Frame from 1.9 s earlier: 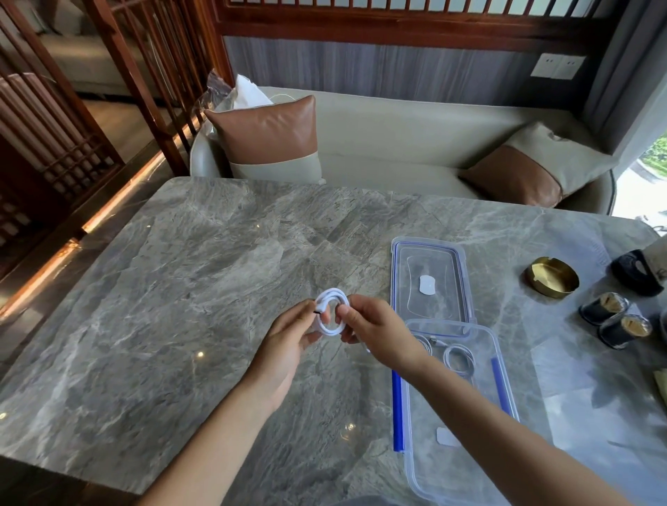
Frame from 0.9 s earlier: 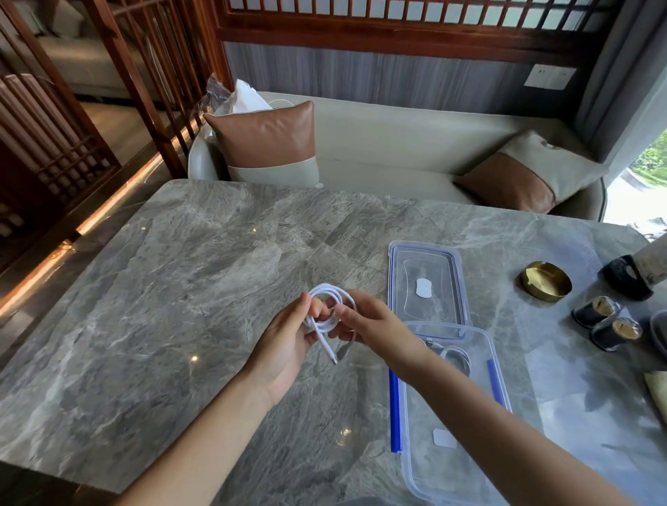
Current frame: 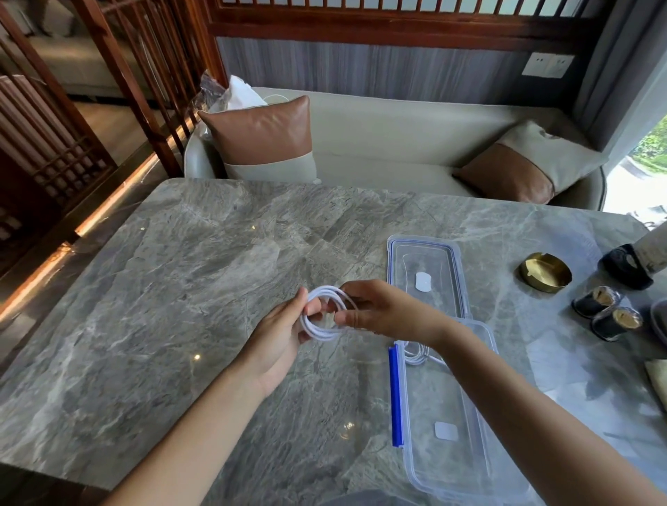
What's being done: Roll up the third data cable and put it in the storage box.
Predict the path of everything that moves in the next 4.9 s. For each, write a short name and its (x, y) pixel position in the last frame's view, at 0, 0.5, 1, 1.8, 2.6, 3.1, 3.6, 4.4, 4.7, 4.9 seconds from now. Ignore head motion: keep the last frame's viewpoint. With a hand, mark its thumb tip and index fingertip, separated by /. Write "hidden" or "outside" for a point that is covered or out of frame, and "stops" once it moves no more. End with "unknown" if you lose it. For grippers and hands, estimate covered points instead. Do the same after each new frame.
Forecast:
white data cable: (326, 313) (321, 300) (331, 324) (339, 325) (333, 323) (334, 317) (344, 323) (382, 340) (432, 380) (444, 389)
left hand: (307, 288)/(318, 318) (297, 288)/(326, 305) (317, 299)/(321, 330) (328, 306)/(331, 334) (319, 312)/(321, 330) (319, 308)/(339, 315) (321, 310)/(324, 333) (368, 334)/(381, 349) (420, 373)/(420, 375) (434, 376)/(425, 376)
right hand: (330, 313)/(335, 316) (330, 304)/(318, 312) (339, 319)/(337, 335) (338, 299)/(337, 294) (348, 287)/(346, 252) (347, 322)/(332, 328) (362, 320)/(359, 327) (412, 317)/(391, 321) (448, 369)/(436, 351) (450, 380)/(448, 363)

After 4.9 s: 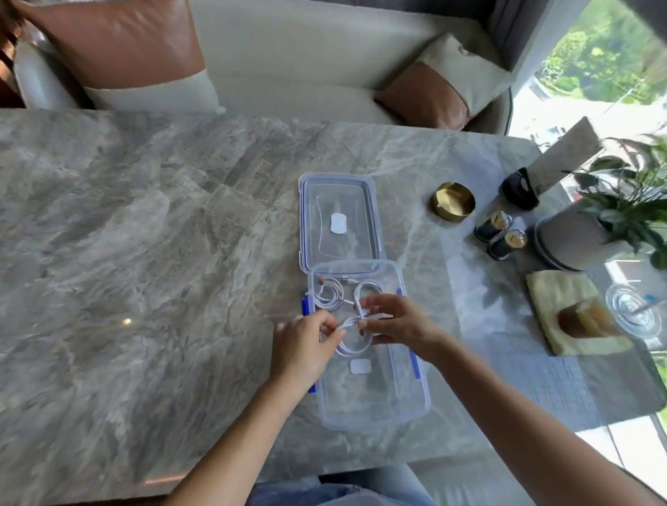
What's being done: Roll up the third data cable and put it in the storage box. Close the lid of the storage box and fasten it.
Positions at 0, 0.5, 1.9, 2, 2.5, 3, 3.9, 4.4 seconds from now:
white data cable: (352, 335) (333, 345) (333, 339) stops
clear plastic lid with blue seal: (339, 222) (339, 222) (340, 221) (340, 222) (355, 196) (362, 304) (365, 340) (365, 341)
left hand: (342, 324)/(335, 325) (319, 330)/(309, 307) (308, 228)/(302, 232) (305, 229)/(301, 232) (297, 198)/(298, 197) (315, 289)/(311, 282) (324, 334)/(315, 329) (326, 337)/(314, 335)
right hand: (358, 325)/(355, 309) (335, 337)/(338, 317) (387, 230)/(381, 229) (385, 231)/(377, 232) (395, 206)/(396, 207) (401, 275)/(402, 263) (398, 317)/(406, 298) (399, 316)/(404, 319)

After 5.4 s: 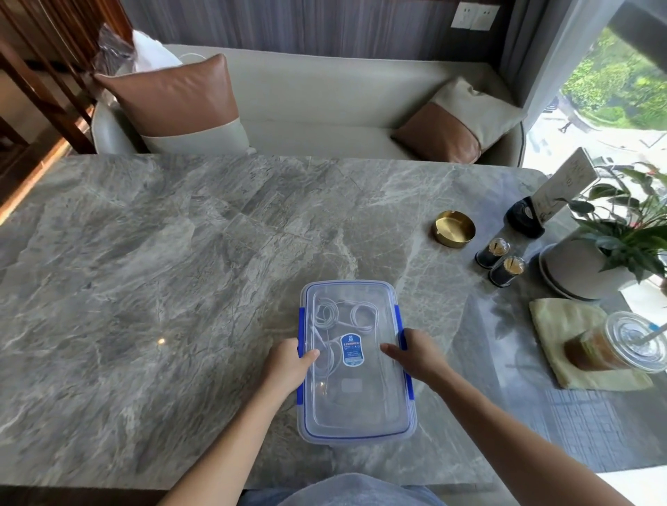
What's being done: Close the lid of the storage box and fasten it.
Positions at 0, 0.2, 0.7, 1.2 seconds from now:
white data cable: (326, 357) (326, 357) (332, 348) (336, 335)
clear plastic lid with blue seal: (353, 358) (354, 357) (356, 330) (341, 305)
clear storage box with blue latches: (354, 367) (355, 366) (356, 338) (340, 314)
left hand: (315, 348)/(303, 361) (316, 346)/(308, 360) (336, 346)/(324, 354) (351, 335)/(357, 350)
right hand: (382, 343)/(400, 350) (381, 341)/(398, 348) (375, 299)/(379, 284) (335, 289)/(328, 254)

